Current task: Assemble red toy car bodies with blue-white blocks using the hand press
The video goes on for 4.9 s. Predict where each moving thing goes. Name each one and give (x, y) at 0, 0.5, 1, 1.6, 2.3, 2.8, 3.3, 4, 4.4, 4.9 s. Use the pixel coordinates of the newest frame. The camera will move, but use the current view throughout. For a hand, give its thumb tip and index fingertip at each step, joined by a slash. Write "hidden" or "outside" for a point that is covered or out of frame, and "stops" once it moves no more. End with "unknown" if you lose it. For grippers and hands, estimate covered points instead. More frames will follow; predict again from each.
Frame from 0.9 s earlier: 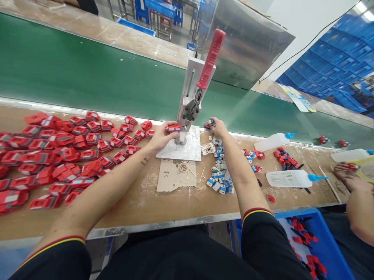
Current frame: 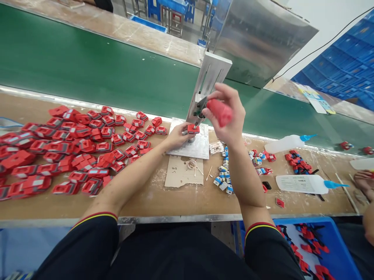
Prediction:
red press lever handle: (220, 111) (207, 133) (204, 131) (202, 134) (199, 129) stops
red toy car body: hidden hidden hidden hidden hidden hidden hidden (165, 147) (175, 152) (182, 162)
cotton swab: hidden hidden hidden hidden hidden hidden hidden (190, 165) (201, 160) (193, 160)
left hand: (194, 136)/(195, 128) (195, 136)/(195, 130) (196, 137)/(196, 130) (196, 138)/(196, 130) (196, 139)/(195, 129) (190, 138)/(191, 131) (181, 138)/(183, 128) (166, 153)/(164, 142) (178, 156)/(175, 147) (189, 170)/(181, 154)
right hand: (200, 107)/(207, 85) (213, 126)/(209, 114) (206, 138)/(197, 138) (201, 144)/(195, 140) (193, 143)/(193, 136) (197, 148)/(197, 139) (200, 150)/(200, 145) (192, 164)/(190, 167) (203, 158)/(205, 161) (200, 157)/(204, 161)

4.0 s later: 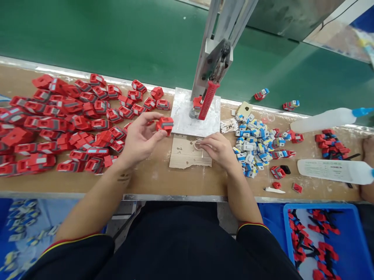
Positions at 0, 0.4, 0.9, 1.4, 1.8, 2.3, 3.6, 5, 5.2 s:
red toy car body: (165, 124) (177, 130) (187, 142) (178, 134) (184, 151) (184, 153) (179, 146) (186, 145) (185, 145)
cotton swab: (197, 145) (209, 140) (200, 140) (204, 140) (195, 143) (192, 145) (201, 144) (195, 146) (195, 146)
left hand: (167, 132)/(164, 118) (182, 135)/(178, 125) (195, 152)/(185, 133) (175, 127)/(183, 127) (197, 157)/(195, 149) (195, 158)/(193, 152) (190, 149)/(188, 142) (189, 149)/(191, 142) (189, 148)/(192, 141)
right hand: (199, 145)/(196, 148) (212, 138)/(214, 142) (208, 138)/(214, 143) (213, 138)/(217, 142) (203, 142)/(207, 145) (197, 143)/(201, 146) (204, 142)/(205, 146) (198, 145)/(204, 149) (198, 145)/(204, 148)

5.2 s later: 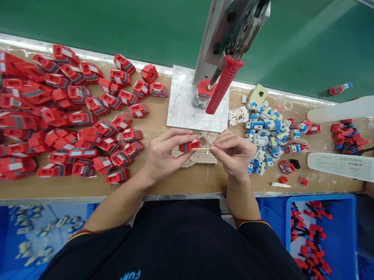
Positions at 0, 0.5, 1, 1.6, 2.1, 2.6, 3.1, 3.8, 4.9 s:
blue-white block: hidden hidden hidden hidden (258, 150) (227, 153) hidden hidden hidden
cotton swab: (202, 149) (204, 145) (212, 142) hidden hidden hidden hidden hidden hidden
left hand: (193, 147)/(197, 140) (189, 145)/(195, 138) (190, 145)/(191, 136) (186, 139)/(176, 120) (190, 147)/(192, 128) (190, 150)/(189, 127) (191, 150)/(198, 137) (191, 150)/(199, 131) (197, 190)/(192, 157)
right hand: (206, 147)/(214, 151) (209, 144)/(215, 149) (213, 142)/(213, 147) (241, 144)/(238, 143) (258, 144)/(261, 130) (223, 154)/(224, 137) (217, 163)/(228, 142) (195, 162)/(201, 159) (195, 191)/(202, 155)

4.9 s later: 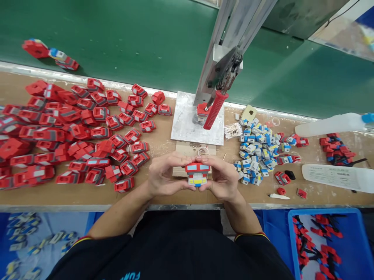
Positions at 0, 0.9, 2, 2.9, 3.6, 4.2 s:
red press lever handle: (215, 110) (215, 110) (256, 105) outside stops
red toy car with blue-white block: (202, 111) (202, 111) (204, 111) (213, 154) (265, 164) (232, 96)
red toy car body: (198, 168) (175, 176) (138, 185) hidden (157, 158) (185, 127)
blue-white block: (198, 180) (183, 184) (144, 192) hidden (162, 162) hidden
left hand: (197, 193)/(193, 163) (168, 165)/(159, 153) (202, 119)/(203, 110) (212, 172)/(208, 137) (159, 161)/(156, 158) (186, 136)/(177, 124)
right hand: (196, 194)/(201, 161) (209, 185)/(230, 161) (228, 167)/(241, 94) (210, 160)/(208, 137) (249, 162)/(235, 145) (232, 94)/(226, 86)

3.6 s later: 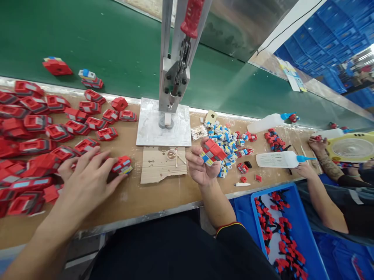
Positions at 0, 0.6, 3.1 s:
red toy car with blue-white block: (213, 152) (194, 102) (244, 115)
red toy car body: (119, 166) (142, 128) (164, 115)
left hand: (123, 169)/(119, 168) (149, 139)/(138, 128) (172, 123)/(172, 114)
right hand: (205, 154)/(195, 143) (195, 100)/(189, 93) (136, 170)/(155, 168)

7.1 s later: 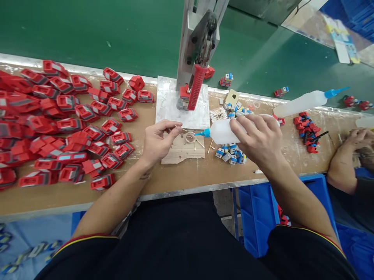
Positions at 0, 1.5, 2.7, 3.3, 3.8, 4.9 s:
white glue bottle with blue nozzle: (237, 130) (228, 120) (280, 125) (319, 147) (340, 149) (340, 149)
left hand: (182, 127)/(182, 126) (177, 125)/(177, 125) (184, 134)/(188, 135) (191, 140)/(198, 140) (165, 142)/(168, 130) (146, 103)/(145, 100)
right hand: (237, 131)/(226, 122) (222, 122)/(209, 120) (257, 134)/(279, 122) (309, 140)/(321, 146) (219, 139)/(219, 131) (188, 137)/(186, 140)

